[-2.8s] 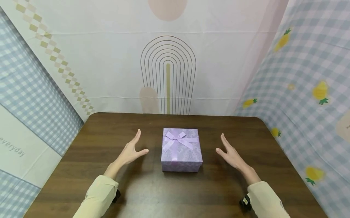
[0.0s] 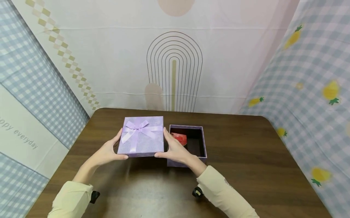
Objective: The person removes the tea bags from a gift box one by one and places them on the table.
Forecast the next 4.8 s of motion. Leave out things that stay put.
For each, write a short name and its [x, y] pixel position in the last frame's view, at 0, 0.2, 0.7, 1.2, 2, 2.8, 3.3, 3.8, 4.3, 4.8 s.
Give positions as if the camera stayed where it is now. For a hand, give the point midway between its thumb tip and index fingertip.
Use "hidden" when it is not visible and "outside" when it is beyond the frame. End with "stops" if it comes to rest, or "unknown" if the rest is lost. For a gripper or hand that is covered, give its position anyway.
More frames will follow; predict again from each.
purple gift box lid with bow: [142, 136] [135, 138] [130, 148] [132, 150] stops
red and black tea bag: [179, 141] [179, 141] [179, 141] [179, 141] hidden [179, 142] [178, 141] [179, 139] [178, 138] [184, 133]
left hand: [127, 142] [119, 144] [116, 154] [118, 156] [149, 138] [174, 145] stops
right hand: [161, 140] [153, 143] [146, 153] [147, 156] [174, 133] [186, 144] [183, 144] [185, 139] [180, 139] [188, 135]

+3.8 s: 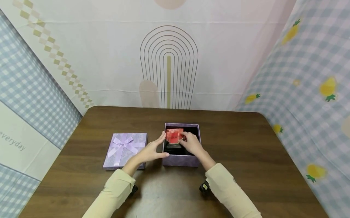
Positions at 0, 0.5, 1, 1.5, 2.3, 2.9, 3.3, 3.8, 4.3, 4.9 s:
red and black tea bag: [174, 138] [174, 137] [179, 133] [208, 125] [215, 140] [213, 140] [210, 140] [208, 142] stops
right hand: [180, 138] [176, 138] [184, 133] [214, 126] [220, 138] [218, 140] [217, 139] [217, 138] [214, 125] [197, 124]

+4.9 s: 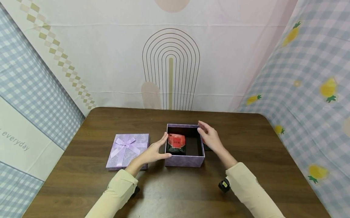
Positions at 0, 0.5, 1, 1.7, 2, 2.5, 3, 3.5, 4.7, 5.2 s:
red and black tea bag: [177, 143] [177, 143] [176, 143] [176, 144] [176, 144] [176, 142] [177, 139] [176, 137] [198, 130] [209, 130]
right hand: [199, 125] [184, 131] [180, 139] [180, 143] [180, 142] [180, 141] [178, 140] [177, 139] [204, 132] [215, 132]

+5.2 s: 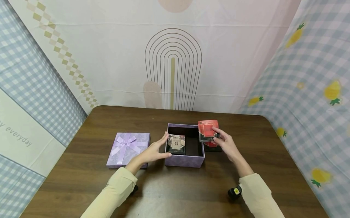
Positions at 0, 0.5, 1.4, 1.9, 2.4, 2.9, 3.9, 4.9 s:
red and black tea bag: [208, 131] [219, 132] [232, 139] [232, 143] stops
right hand: [214, 133] [225, 134] [237, 140] [237, 143] [238, 145] [238, 146] [234, 138] [198, 132]

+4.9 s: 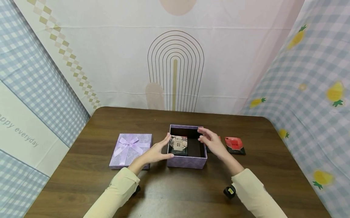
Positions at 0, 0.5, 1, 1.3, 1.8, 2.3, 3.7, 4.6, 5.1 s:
beige and black tea bag: [178, 145] [178, 145] [178, 145] [178, 145] [178, 145] [177, 143] [186, 131] [225, 130] [236, 136]
right hand: [200, 133] [186, 140] [186, 144] [185, 146] [184, 146] [183, 144] [194, 135] [234, 133] [245, 139]

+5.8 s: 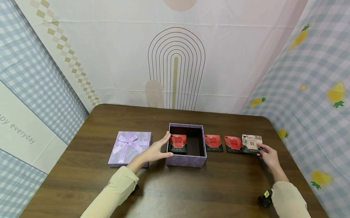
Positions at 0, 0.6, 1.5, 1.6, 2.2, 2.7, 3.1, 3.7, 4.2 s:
right hand: [260, 148] [264, 150] [263, 149] [263, 149] [249, 136] [227, 132] [211, 132] [198, 133] [185, 136]

